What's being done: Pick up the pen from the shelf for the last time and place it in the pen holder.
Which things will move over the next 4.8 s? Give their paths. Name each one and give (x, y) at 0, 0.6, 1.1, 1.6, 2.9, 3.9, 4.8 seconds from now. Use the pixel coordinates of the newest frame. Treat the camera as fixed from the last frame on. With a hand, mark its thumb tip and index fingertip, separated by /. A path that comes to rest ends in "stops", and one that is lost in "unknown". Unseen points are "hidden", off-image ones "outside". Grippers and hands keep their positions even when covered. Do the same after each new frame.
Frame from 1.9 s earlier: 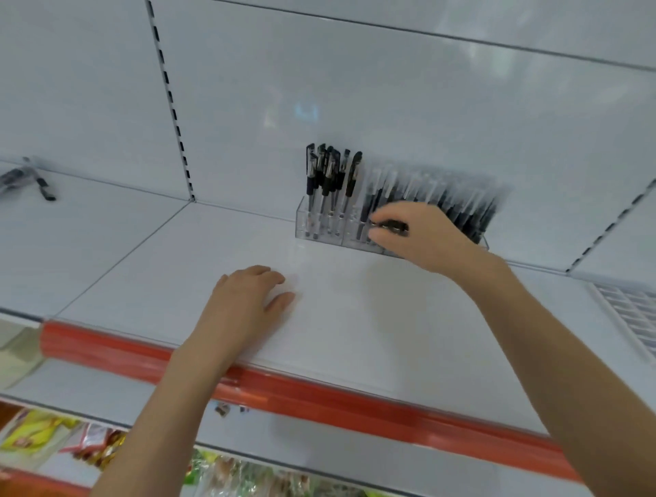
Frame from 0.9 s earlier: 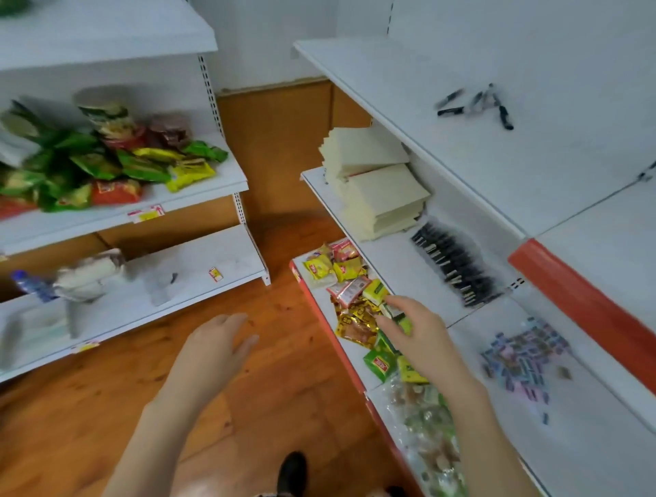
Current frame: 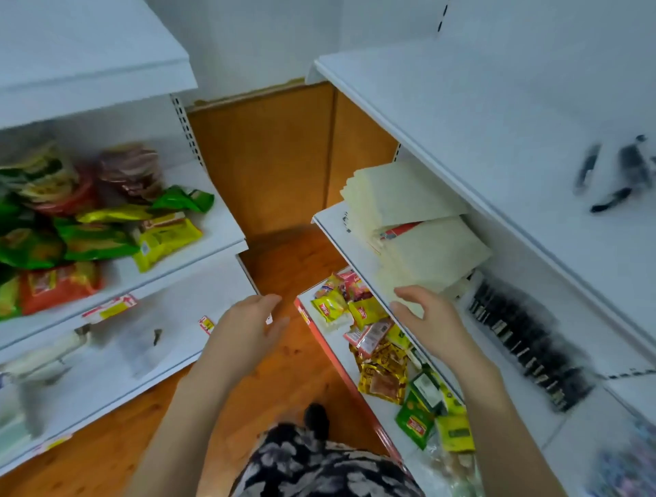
black-capped gel pen: (616, 198) (616, 198) (616, 198) (593, 214) outside outside hidden
clear-capped dark pen: (587, 168) (587, 168) (587, 168) (641, 171) outside outside outside
left hand: (290, 307)/(284, 284) (394, 134)/(400, 133) (586, 171)/(572, 159) outside/(626, 156) outside unknown
right hand: (391, 301)/(389, 288) (434, 167)/(435, 155) outside outside outside unknown

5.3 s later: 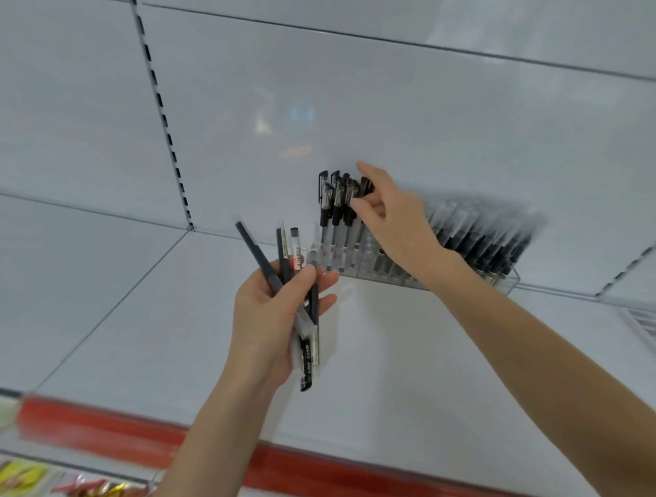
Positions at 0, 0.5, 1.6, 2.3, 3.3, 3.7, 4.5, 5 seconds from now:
clear-capped dark pen: (314, 305) (362, 248) (385, 200) hidden hidden hidden hidden hidden
black-capped gel pen: (301, 310) (314, 325) (308, 323) (320, 293) (386, 198) (374, 209) hidden hidden
clear-capped dark pen: (285, 266) (313, 277) (304, 275) (288, 262) (293, 275) (301, 280) (311, 275) (407, 205)
clear-capped dark pen: (274, 278) (298, 285) (289, 283) (272, 266) (282, 270) (286, 272) (260, 268) (299, 278)
left hand: (312, 265)/(311, 264) (338, 286)/(338, 279) (323, 276)/(325, 273) (310, 254)/(305, 246) (299, 263)/(310, 256) (306, 270)/(308, 259) (279, 242)/(259, 238) (298, 262)/(317, 258)
right hand: (354, 197)/(354, 164) (385, 191)/(384, 186) (403, 150)/(398, 139) (381, 195)/(371, 197) (393, 162)/(391, 140) (380, 166)/(374, 158) (353, 298)/(350, 288) (443, 138)/(442, 131)

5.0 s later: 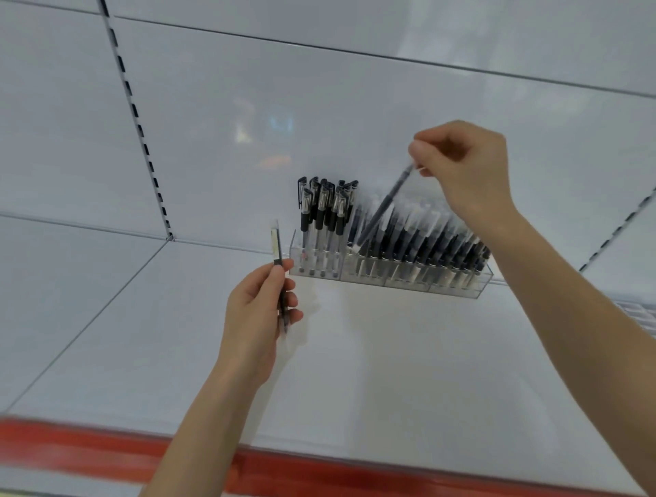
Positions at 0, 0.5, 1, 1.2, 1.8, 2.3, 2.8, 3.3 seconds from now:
clear-capped dark pen: (383, 207) (361, 207) (356, 223) (356, 225) hidden hidden hidden hidden
clear-capped dark pen: (281, 282) (283, 283) (297, 287) (302, 286) (352, 251) (364, 211) (357, 230) (356, 233)
left hand: (280, 265)/(298, 261) (279, 272)/(286, 261) (292, 274)/(249, 232) (299, 273)/(257, 228) (307, 264)/(301, 257) (328, 351)/(315, 316) stops
right hand: (413, 142)/(412, 136) (370, 153)/(368, 151) (355, 183)/(355, 187) (358, 182)/(356, 189) (404, 233)/(410, 226) (376, 169)/(374, 151) (360, 191)/(358, 190) (358, 203)/(354, 202)

